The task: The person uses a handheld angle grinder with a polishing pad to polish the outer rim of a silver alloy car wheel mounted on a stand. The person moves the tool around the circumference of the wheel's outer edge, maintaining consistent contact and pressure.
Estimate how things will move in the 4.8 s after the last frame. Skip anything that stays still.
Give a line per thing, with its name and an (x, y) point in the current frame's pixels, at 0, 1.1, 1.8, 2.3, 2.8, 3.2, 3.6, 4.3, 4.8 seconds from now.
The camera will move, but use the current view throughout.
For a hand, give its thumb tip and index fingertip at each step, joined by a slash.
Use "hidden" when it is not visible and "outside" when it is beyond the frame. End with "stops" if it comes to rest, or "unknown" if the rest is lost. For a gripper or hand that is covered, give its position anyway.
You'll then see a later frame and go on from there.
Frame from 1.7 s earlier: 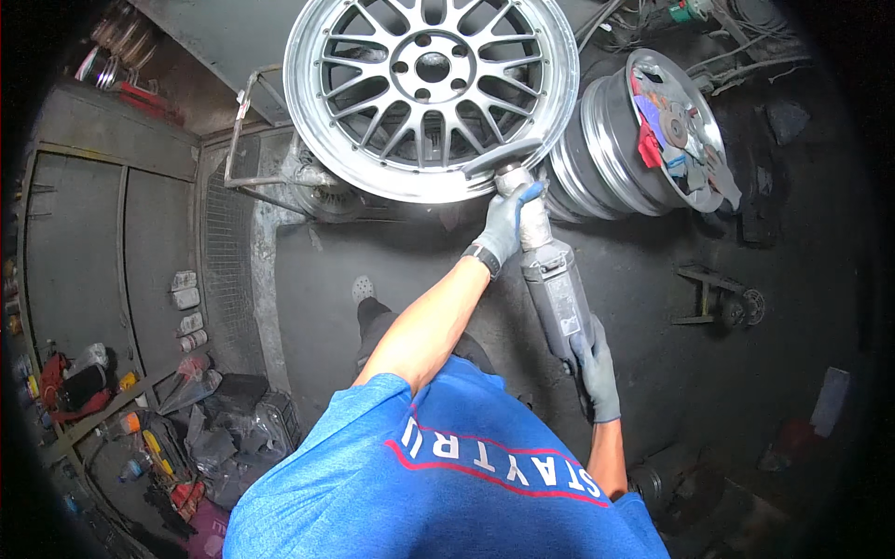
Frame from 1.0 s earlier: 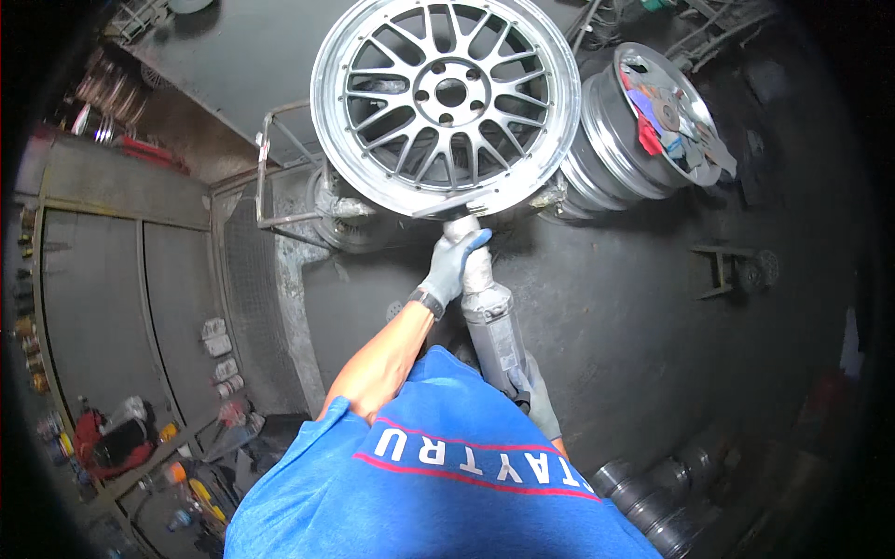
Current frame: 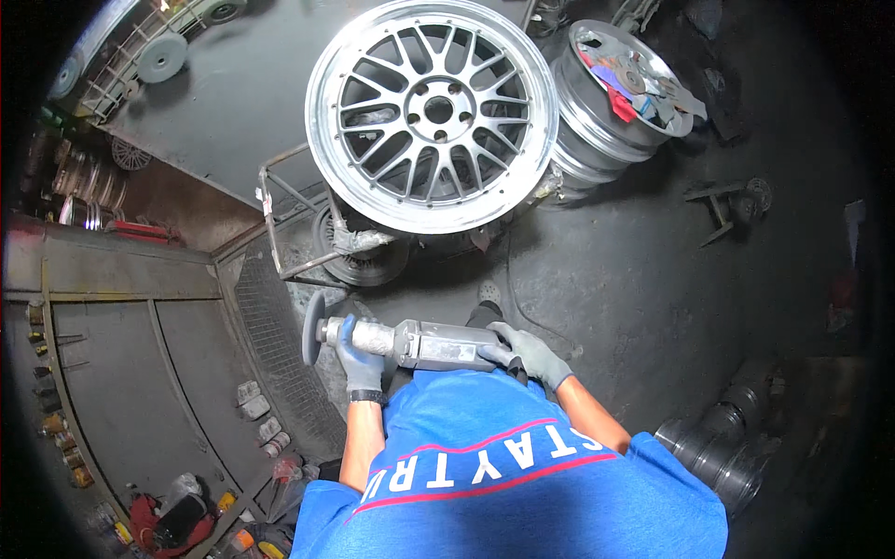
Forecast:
gray angle grinder with polishing pad: (417, 344) (467, 338) (473, 347) (458, 350) (424, 360) (419, 358) (424, 358) (470, 349) (495, 341)
left hand: (347, 319)/(356, 321) (398, 341)/(404, 343) (409, 358)/(415, 358) (395, 356)/(396, 354) (358, 350)/(363, 348) (356, 340)/(360, 339) (363, 338)/(367, 336) (408, 334)/(414, 333) (436, 340)/(442, 336)
right hand: (484, 353)/(492, 327) (527, 318)/(529, 310) (527, 318)/(532, 313) (518, 331)/(528, 323) (485, 355)/(499, 346) (482, 362)/(495, 349) (487, 364)/(501, 349) (530, 349)/(535, 335) (555, 327)/(554, 314)

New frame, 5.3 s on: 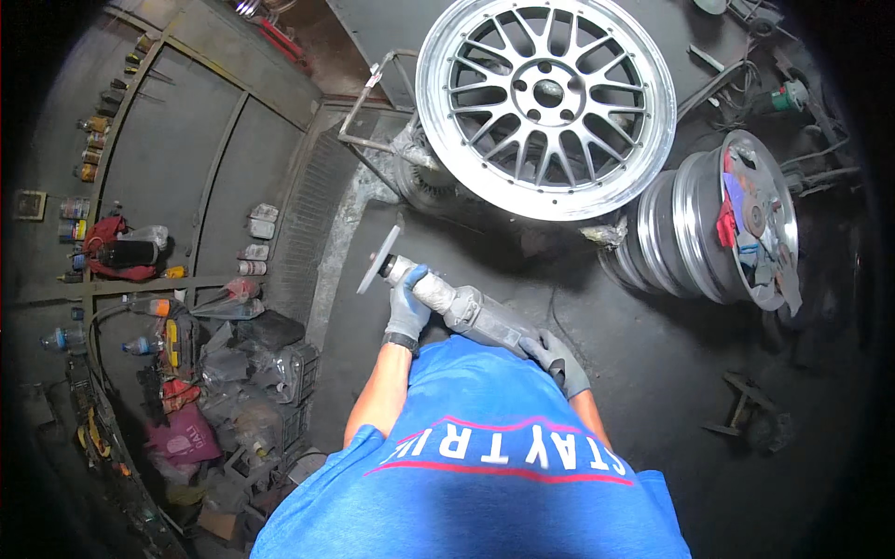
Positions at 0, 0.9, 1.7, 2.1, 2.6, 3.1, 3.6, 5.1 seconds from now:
gray angle grinder with polishing pad: (467, 310) (472, 312) (475, 302) (541, 273) (573, 310) (561, 307) (507, 286) (426, 239)
left hand: (419, 270)/(422, 269) (432, 268)/(433, 261) (442, 257)/(439, 241) (515, 198)/(513, 180) (580, 231)/(574, 227) (584, 235)/(576, 223) (537, 218)/(536, 201) (396, 176)/(404, 186)
right hand: (523, 342)/(533, 334) (519, 350)/(530, 340) (525, 345)/(529, 338) (580, 346)/(575, 324) (576, 412)/(577, 390) (543, 407)/(553, 389) (479, 375)/(499, 359) (473, 307)/(496, 297)

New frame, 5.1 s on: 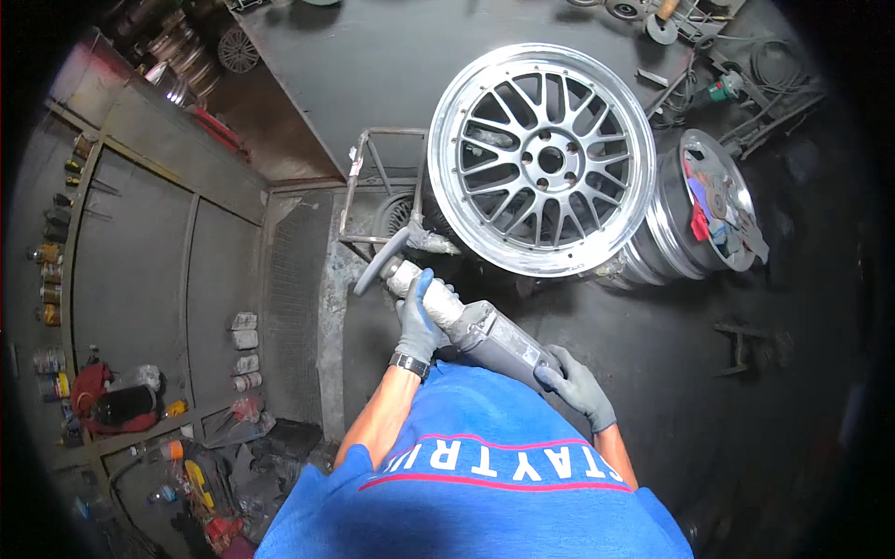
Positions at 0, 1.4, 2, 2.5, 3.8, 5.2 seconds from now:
gray angle grinder with polishing pad: (474, 326) (544, 330) (554, 366) (597, 349) (558, 354) (589, 350)
left hand: (426, 273)/(433, 278) (515, 271)/(522, 258) (553, 295)/(552, 295) (584, 283)/(579, 284) (558, 287)/(554, 284) (578, 292)/(576, 290)
right hand: (540, 371)/(545, 354) (579, 379)/(562, 368) (577, 427)/(562, 421) (627, 396)/(614, 392) (585, 410)/(568, 407) (616, 398)/(607, 388)

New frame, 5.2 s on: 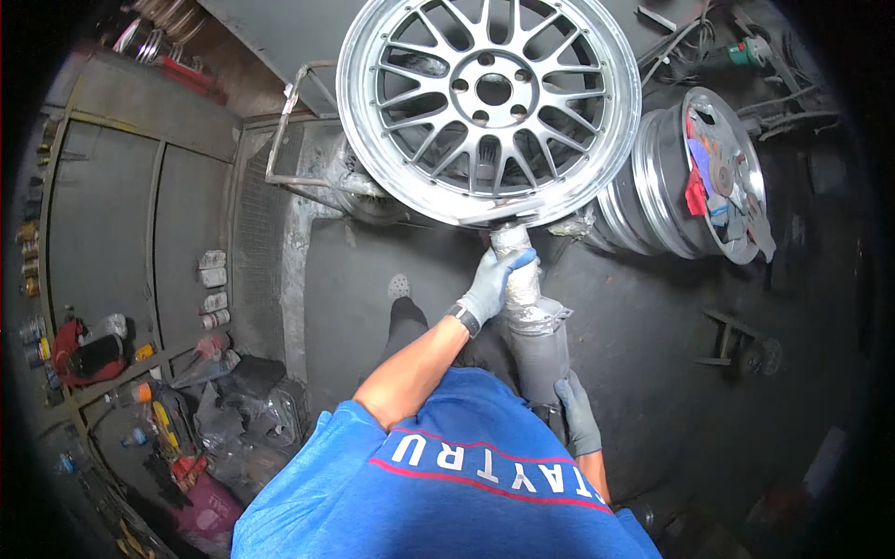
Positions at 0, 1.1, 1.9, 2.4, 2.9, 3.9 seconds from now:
gray angle grinder with polishing pad: (533, 321) (574, 327) (541, 324) (519, 319) (520, 321) (514, 314)
left hand: (525, 252)/(525, 249) (557, 263)/(558, 255) (530, 251)/(526, 246) (510, 243)/(508, 236) (506, 243)/(503, 240) (496, 243)/(493, 239)
right hand: (558, 383)/(554, 366) (597, 382)/(598, 361) (572, 380)/(564, 367) (552, 382)/(539, 373) (550, 380)/(543, 368) (550, 367)/(544, 353)

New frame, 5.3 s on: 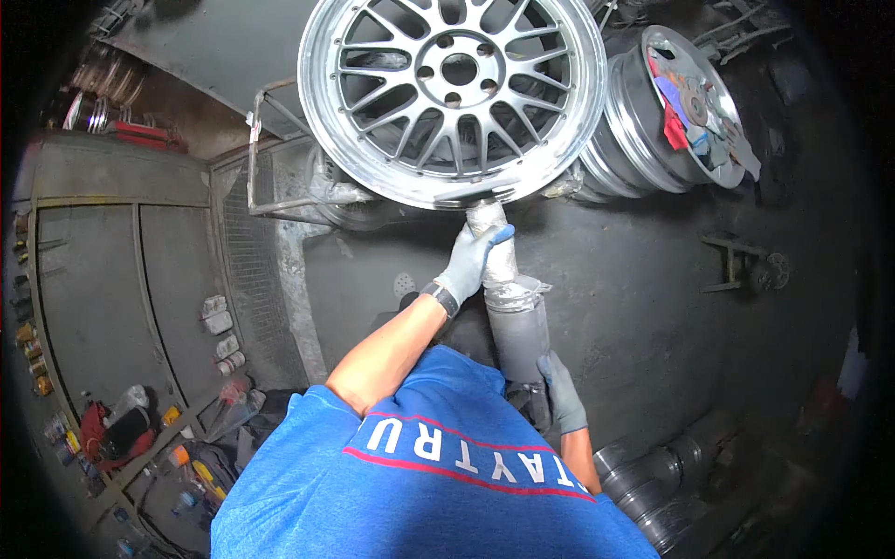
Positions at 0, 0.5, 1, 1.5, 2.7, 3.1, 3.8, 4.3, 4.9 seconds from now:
gray angle grinder with polishing pad: (515, 302) (620, 254) (566, 282) (536, 293) (460, 279) (435, 281) (434, 285) (420, 289) (495, 295)
left hand: (505, 226)/(500, 222) (584, 195)/(579, 186) (535, 219)/(531, 212) (507, 228)/(503, 220) (419, 212)/(422, 206) (371, 237)/(370, 233) (357, 270)/(359, 263) (367, 262)/(367, 250) (471, 230)/(471, 228)
right hand: (541, 358)/(533, 345) (656, 300)/(650, 282) (601, 331)/(595, 315) (571, 342)/(564, 324) (500, 331)/(503, 309) (539, 241)/(541, 238) (573, 44)/(587, 52) (548, 176)/(550, 180) (537, 317)/(518, 322)

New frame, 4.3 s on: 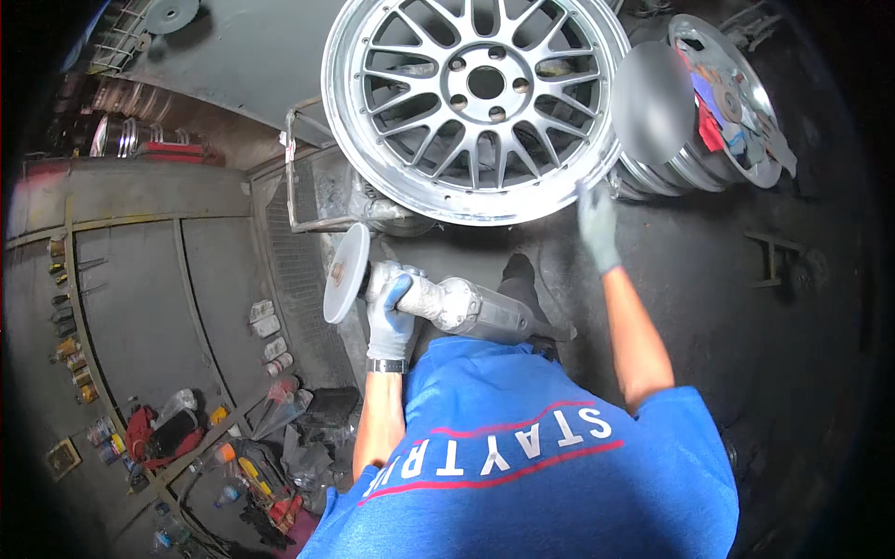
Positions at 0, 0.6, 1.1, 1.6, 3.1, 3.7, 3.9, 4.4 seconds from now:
gray angle grinder with polishing pad: (456, 306) (531, 308) (597, 303) (531, 302) (528, 300) (567, 307) (600, 307) (549, 306)
left hand: (403, 282)/(403, 269) (503, 247)/(503, 245) (579, 231)/(575, 229) (502, 231)/(503, 228) (494, 236)/(494, 231) (540, 236)/(535, 234) (581, 231)/(575, 228) (537, 227)/(533, 226)
right hand: (580, 185)/(583, 187) (573, 327)/(556, 331) (632, 345)/(622, 334) (574, 343)/(566, 329) (568, 333)/(562, 320) (607, 341)/(596, 335) (635, 348)/(618, 346) (587, 357)/(569, 356)

